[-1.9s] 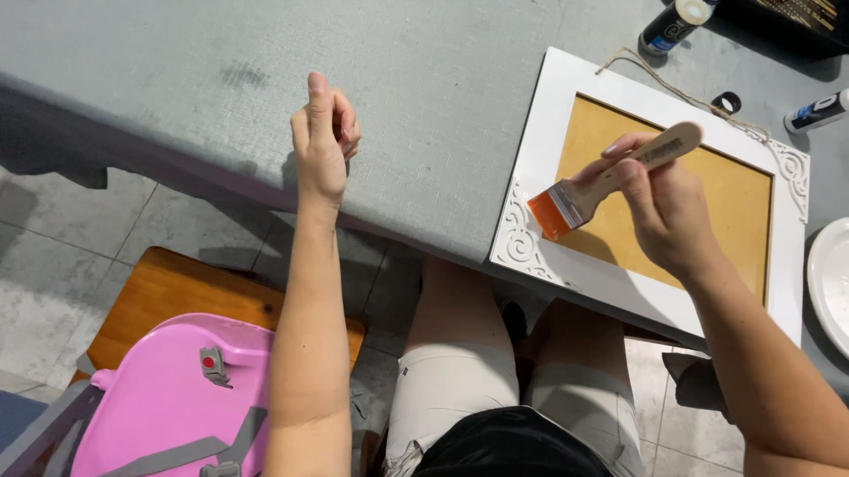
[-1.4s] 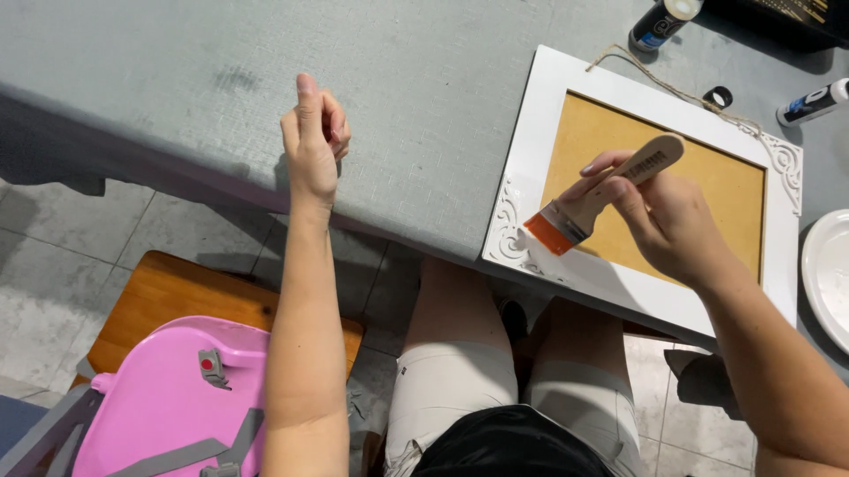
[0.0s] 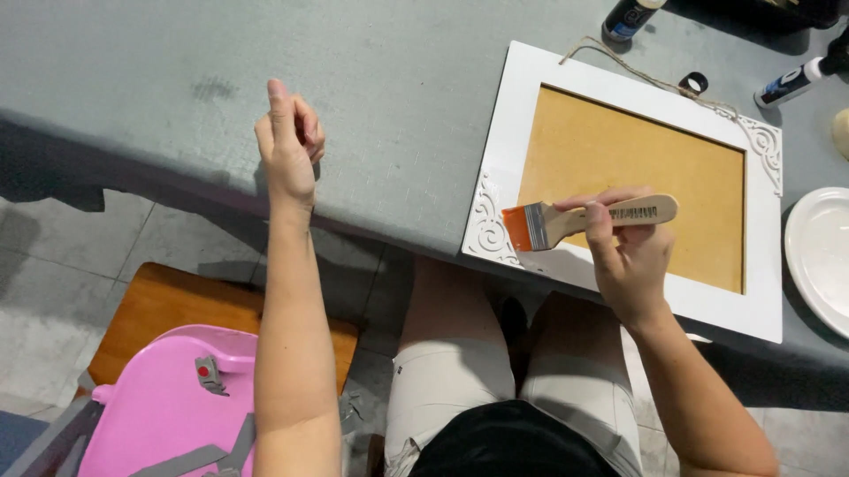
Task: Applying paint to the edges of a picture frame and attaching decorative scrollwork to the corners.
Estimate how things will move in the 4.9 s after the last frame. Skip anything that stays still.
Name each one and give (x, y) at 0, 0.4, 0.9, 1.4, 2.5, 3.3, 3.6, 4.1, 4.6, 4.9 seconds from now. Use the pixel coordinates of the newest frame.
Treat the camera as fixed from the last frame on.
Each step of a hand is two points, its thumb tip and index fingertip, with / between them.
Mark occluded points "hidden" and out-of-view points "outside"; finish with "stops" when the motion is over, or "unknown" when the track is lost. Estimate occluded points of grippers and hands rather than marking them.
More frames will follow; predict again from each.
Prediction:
wide wooden paintbrush with orange bristles: (588, 219) (598, 225) (605, 235) (613, 239) (603, 239) (603, 228) (595, 210) (594, 204) (590, 198) (574, 196)
right hand: (594, 205)/(590, 208) (608, 216)/(604, 215) (618, 232)/(602, 227) (621, 238)/(603, 232) (604, 230)/(624, 225) (614, 219)/(626, 207) (605, 197)/(614, 185) (602, 193)/(611, 180) (599, 186)/(606, 171) (581, 183)/(588, 168)

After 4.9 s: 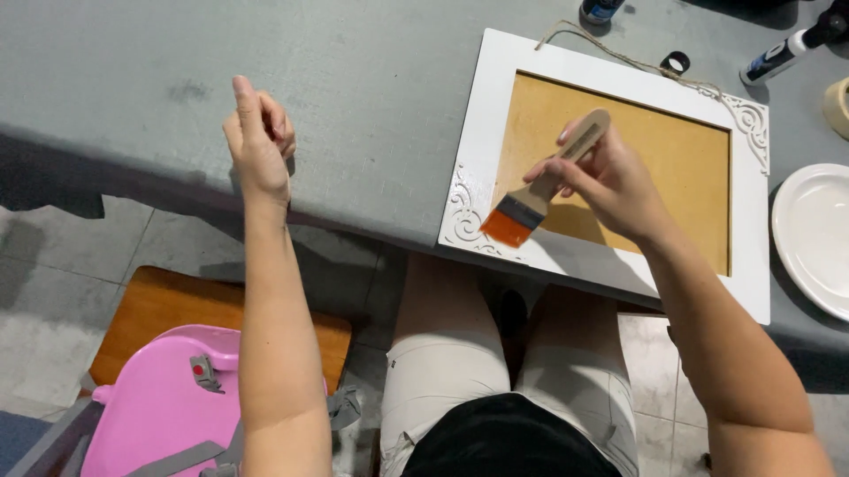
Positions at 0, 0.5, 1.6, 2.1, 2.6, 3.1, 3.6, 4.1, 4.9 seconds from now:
wide wooden paintbrush with orange bristles: (548, 180) (516, 175) (499, 175) (498, 136) (522, 108) (747, 102) outside outside outside
left hand: (239, 85)/(277, 137) (237, 86)/(278, 137) (240, 82)/(279, 136) (242, 79)/(280, 132) (240, 79)/(284, 133) (259, 80)/(286, 115) (274, 85)/(299, 135) (450, 94)/(439, 103) (694, 95)/(698, 76)
right hand: (553, 166)/(560, 151) (520, 156)/(530, 140) (501, 162)/(506, 145) (496, 122)/(506, 107) (514, 90)/(544, 64) (766, 88)/(816, 68) outside outside outside

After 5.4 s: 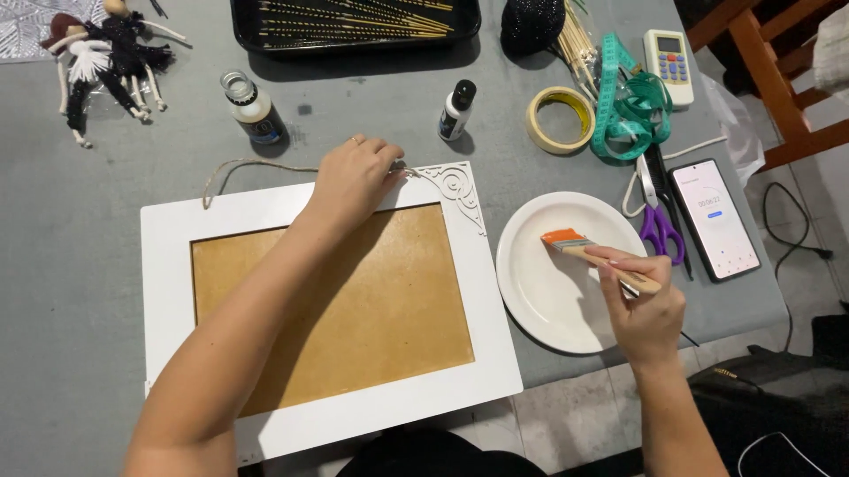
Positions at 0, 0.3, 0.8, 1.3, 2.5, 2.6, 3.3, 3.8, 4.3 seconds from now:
wide wooden paintbrush with orange bristles: (600, 261) (621, 246) (637, 200) (604, 178) (511, 168) (508, 167) (517, 159) (501, 156) (506, 146)
left hand: (397, 175)/(398, 157) (402, 168)/(397, 168) (397, 166)/(392, 165) (388, 167)/(387, 173) (381, 200)/(385, 191) (380, 201)/(384, 191) (373, 205)/(378, 196) stops
right hand: (597, 256)/(615, 267) (627, 248)/(641, 244) (674, 176)/(664, 188) (647, 154)/(639, 169) (521, 166)/(526, 159) (517, 165)/(523, 159) (525, 154)/(530, 147) (505, 149)/(508, 144) (512, 132)/(509, 123)

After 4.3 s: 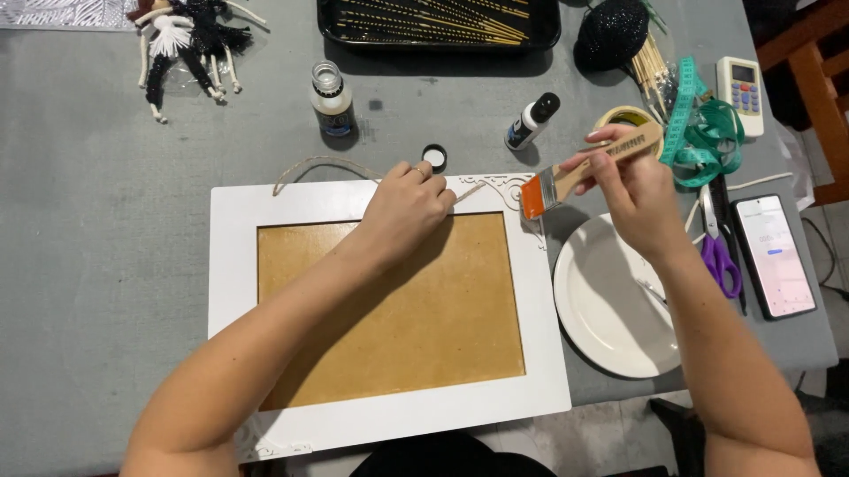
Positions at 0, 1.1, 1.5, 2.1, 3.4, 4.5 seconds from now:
wide wooden paintbrush with orange bristles: (590, 166) (570, 167) (569, 163) (553, 167) (555, 135) (500, 122)
twine hanging cord: (375, 178) (375, 180) (376, 180) (374, 180) (372, 187) (376, 197)
left hand: (437, 213)/(443, 200) (437, 215)/(441, 203) (437, 212)/(440, 202) (439, 217)/(443, 207) (437, 219)/(443, 211) (434, 220)/(436, 232)
right hand: (601, 152)/(596, 142) (571, 151)/(563, 142) (572, 146)/(559, 137) (552, 156)/(543, 147) (559, 118)/(564, 112) (498, 105)/(501, 102)

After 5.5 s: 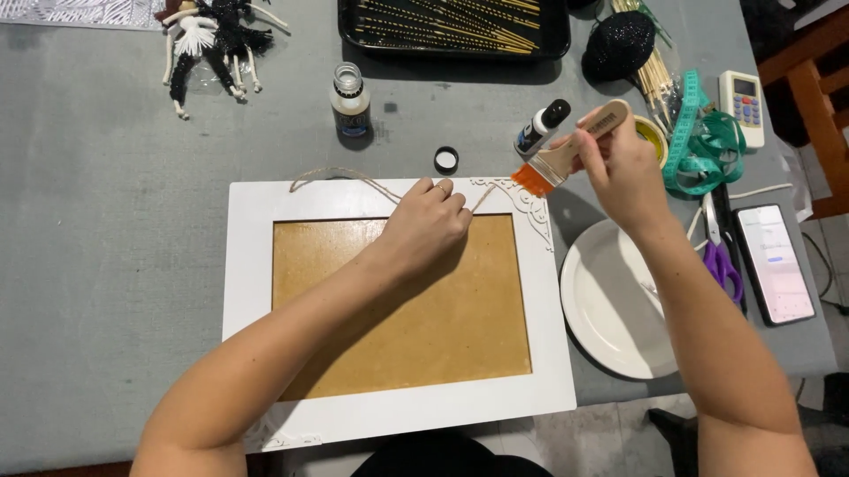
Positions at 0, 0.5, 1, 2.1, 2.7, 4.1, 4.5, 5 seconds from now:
wide wooden paintbrush with orange bristles: (572, 147) (590, 157) (600, 154) (523, 133) (514, 130) (557, 141) (622, 151) (619, 168)
right hand: (574, 133)/(581, 127) (603, 137)/(610, 133) (621, 133)/(629, 127) (531, 110)/(533, 116) (518, 104)/(528, 110) (555, 126)/(580, 128) (644, 124)/(659, 130) (638, 144)/(651, 148)

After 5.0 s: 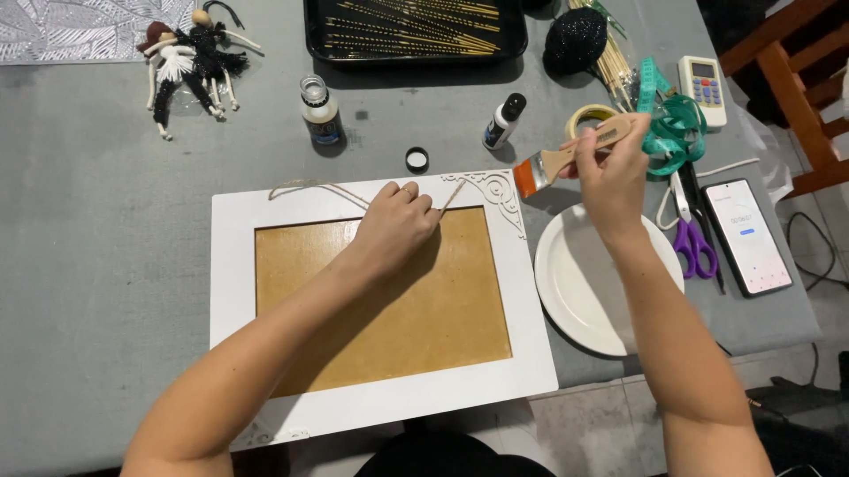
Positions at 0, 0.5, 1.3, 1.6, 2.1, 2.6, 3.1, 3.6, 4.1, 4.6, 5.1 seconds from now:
wide wooden paintbrush with orange bristles: (576, 152) (578, 169) (580, 192) (588, 193) (596, 183) (581, 184) (576, 195) (571, 190) (572, 179) (575, 192) (559, 193)
twine hanging cord: (363, 204) (363, 205) (361, 206) (358, 206) (346, 192) (342, 193) (341, 193) (339, 191) (334, 183) (362, 200) (362, 200)
left hand: (428, 224)/(431, 221) (423, 224)/(428, 217) (426, 225)/(428, 219) (420, 222)/(431, 215) (408, 219)/(423, 210) (408, 230)/(412, 215) (402, 234)/(410, 215) (395, 231)/(408, 214) (396, 218)/(398, 203) (242, 174)/(242, 177) (168, 204)/(173, 221)
right hand: (590, 128)/(603, 131) (596, 145)/(609, 147) (597, 168)/(611, 168) (608, 169)/(621, 172) (627, 157)/(636, 158) (605, 157)/(614, 154) (602, 165)/(612, 161) (600, 164)/(610, 160) (599, 154)/(612, 148) (597, 180)/(616, 176) (578, 185)/(596, 184)

